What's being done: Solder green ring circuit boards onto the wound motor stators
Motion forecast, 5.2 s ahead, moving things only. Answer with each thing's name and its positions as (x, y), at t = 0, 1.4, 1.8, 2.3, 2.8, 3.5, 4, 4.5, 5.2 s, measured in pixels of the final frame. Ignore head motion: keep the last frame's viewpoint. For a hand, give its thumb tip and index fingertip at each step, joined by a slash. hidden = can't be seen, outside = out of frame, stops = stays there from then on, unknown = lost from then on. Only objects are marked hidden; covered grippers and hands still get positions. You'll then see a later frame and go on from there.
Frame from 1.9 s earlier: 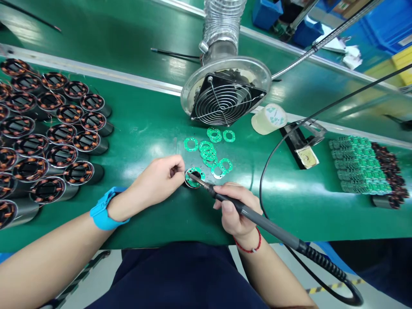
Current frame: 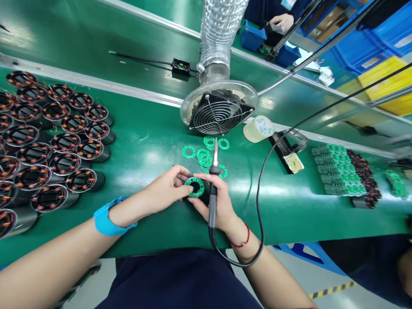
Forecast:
soldering iron: (213, 194) (236, 201) (224, 202) (232, 198) (226, 197) (240, 196) (249, 192) (260, 191) (262, 196)
wound stator with green ring board: (193, 187) (206, 197) (198, 186) (203, 185) (209, 191) (200, 184) (206, 174) (176, 131) (125, 54)
wound motor stator: (100, 132) (100, 132) (100, 132) (100, 132) (100, 132) (100, 132) (100, 132) (106, 135) (114, 139)
left hand: (195, 186)/(194, 178) (203, 194)/(205, 188) (191, 188)/(199, 175) (196, 187)/(197, 171) (204, 194)/(209, 187) (193, 191)/(198, 171) (192, 175)/(187, 161) unknown
right hand: (190, 196)/(203, 174) (213, 194)/(218, 177) (211, 191)/(205, 187) (209, 190)/(216, 171) (196, 205)/(215, 175) (215, 185)/(217, 169) (226, 182)/(233, 165) (244, 176)/(249, 165) (246, 180)/(245, 168)

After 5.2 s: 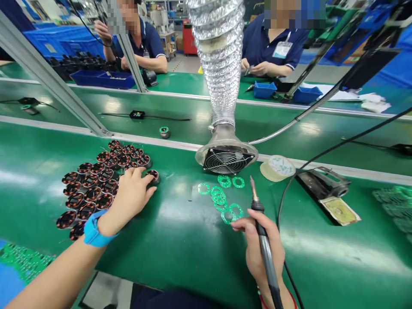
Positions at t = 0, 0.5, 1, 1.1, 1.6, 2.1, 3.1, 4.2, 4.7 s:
soldering iron: (265, 245) (241, 245) (231, 229) (226, 233) (248, 253) (238, 252) (262, 262) (253, 258) (233, 235)
wound motor stator: (151, 178) (192, 221) (185, 213) (183, 213) (198, 227) (200, 230) (202, 218) (199, 219) (200, 223)
green ring circuit board: hidden hidden hidden hidden (218, 215) (218, 215) (218, 215) (218, 215) (206, 223)
left hand: (153, 185)/(155, 181) (189, 228)/(188, 224) (182, 221)/(185, 210) (188, 220)/(183, 206) (189, 234)/(209, 223) (201, 238)/(207, 222) (201, 222)/(210, 211) (202, 223)/(208, 210) (201, 232)/(206, 218)
right hand: (249, 223)/(246, 211) (226, 232)/(227, 217) (227, 226)/(217, 211) (223, 227)/(213, 213) (233, 238)/(229, 225) (224, 235)/(220, 225) (240, 243)/(236, 238) (237, 237)/(234, 220) (215, 222)/(217, 208)

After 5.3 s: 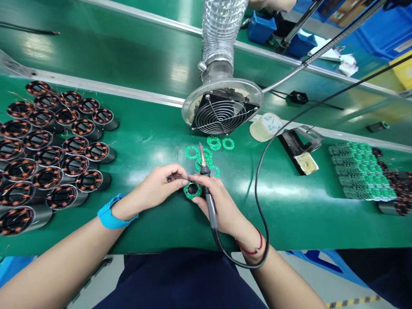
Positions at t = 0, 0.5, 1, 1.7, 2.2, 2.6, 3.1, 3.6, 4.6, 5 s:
soldering iron: (210, 197) (216, 207) (249, 208) (210, 202) (211, 199) (222, 206) (251, 219) (210, 200) (254, 211) (253, 211)
right hand: (194, 195)/(190, 177) (202, 193)/(195, 180) (232, 200)/(220, 190) (194, 196)/(191, 176) (194, 195)/(193, 174) (206, 193)/(201, 177) (227, 207)/(215, 196) (200, 194)/(190, 174) (233, 201)/(222, 186) (230, 200)/(221, 187)

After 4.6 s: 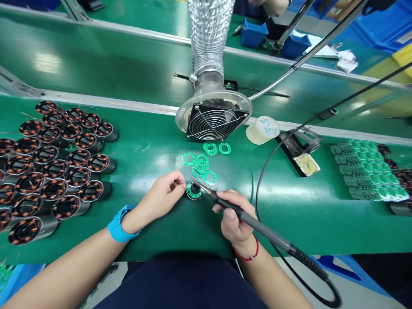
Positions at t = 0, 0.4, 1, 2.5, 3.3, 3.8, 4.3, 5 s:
soldering iron: (245, 217) (244, 217) (217, 201) (211, 206) (208, 208) (205, 207) (219, 213) (222, 203)
wound motor stator: (194, 191) (195, 191) (196, 190) (187, 186) (188, 201) (192, 202) (187, 200) (185, 195)
green ring circuit board: (194, 190) (195, 190) (195, 190) hidden (189, 200) (190, 201) (187, 200) (184, 198)
left hand: (183, 185)/(183, 189) (182, 185)/(182, 189) (191, 187)/(191, 185) (181, 194)/(192, 173) (190, 195)/(194, 190) (192, 194)/(204, 192) (189, 195)/(198, 189) (185, 193)/(184, 179)
right hand: (224, 207)/(214, 193) (222, 206)/(213, 194) (198, 198)/(197, 178) (202, 192)/(194, 185) (185, 212)/(191, 186) (186, 207)/(187, 192) (201, 195)/(195, 193) (197, 198)/(202, 178)

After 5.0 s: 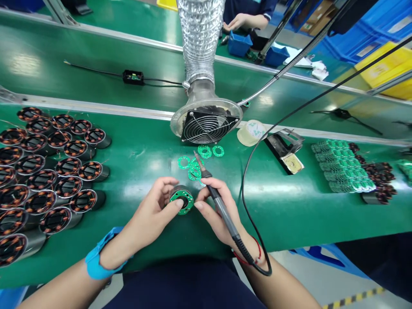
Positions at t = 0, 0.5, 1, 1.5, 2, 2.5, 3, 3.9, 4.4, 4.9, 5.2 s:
soldering iron: (220, 204) (211, 213) (212, 198) (208, 203) (266, 198) (273, 192) (252, 199) (214, 199) (251, 213) (246, 210) (248, 211)
wound motor stator: (182, 199) (176, 211) (171, 211) (172, 212) (158, 113) (133, 97) stops
wound motor stator: (94, 171) (94, 171) (94, 171) (94, 171) (94, 171) (93, 171) (93, 170) (183, 199) (184, 192) stops
green ring circuit board: (182, 202) (177, 214) (175, 215) (175, 217) (159, 113) (131, 93) stops
left hand: (182, 197)/(181, 183) (184, 208)/(188, 202) (182, 207)/(186, 203) (182, 210)/(188, 206) (156, 120)/(154, 121) unknown
right hand: (195, 201)/(199, 182) (194, 203)/(184, 200) (191, 202)/(188, 181) (183, 208)/(183, 185) (249, 182)/(253, 172) (257, 184)/(257, 174) (232, 186)/(232, 176) (206, 190)/(199, 179) (232, 201)/(228, 199) (228, 200)/(223, 199) (227, 200)/(223, 200)

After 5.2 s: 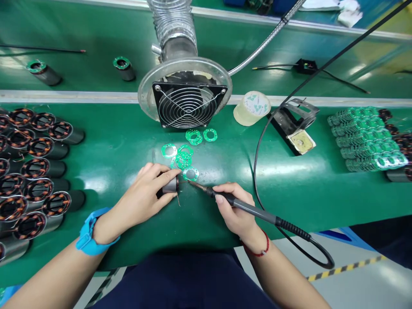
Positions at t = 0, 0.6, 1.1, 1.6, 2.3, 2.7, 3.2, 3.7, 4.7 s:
soldering iron: (239, 204) (217, 205) (214, 197) (198, 198) (192, 198) (198, 211) (230, 221) (225, 215) (191, 206)
wound motor stator: (170, 185) (170, 185) (168, 194) (168, 195) (167, 197) (163, 198) (171, 194) (171, 194) (164, 194)
green ring circuit board: (191, 173) (191, 173) (193, 179) (175, 189) (174, 194) (171, 196) (177, 192) (177, 192) (172, 191)
left hand: (175, 188)/(181, 172) (176, 188)/(183, 173) (181, 198)/(182, 180) (164, 199)/(175, 182) (175, 188)/(171, 192) (171, 181)/(170, 188) (170, 179)/(170, 186) (171, 180)/(170, 185) (171, 186)/(171, 189)
right hand: (217, 193)/(212, 192) (204, 192)/(195, 180) (197, 187)/(199, 172) (185, 193)/(177, 177) (177, 196)/(165, 175) (186, 194)/(171, 186) (210, 214)/(197, 202) (204, 205)/(197, 186) (178, 198)/(166, 188)

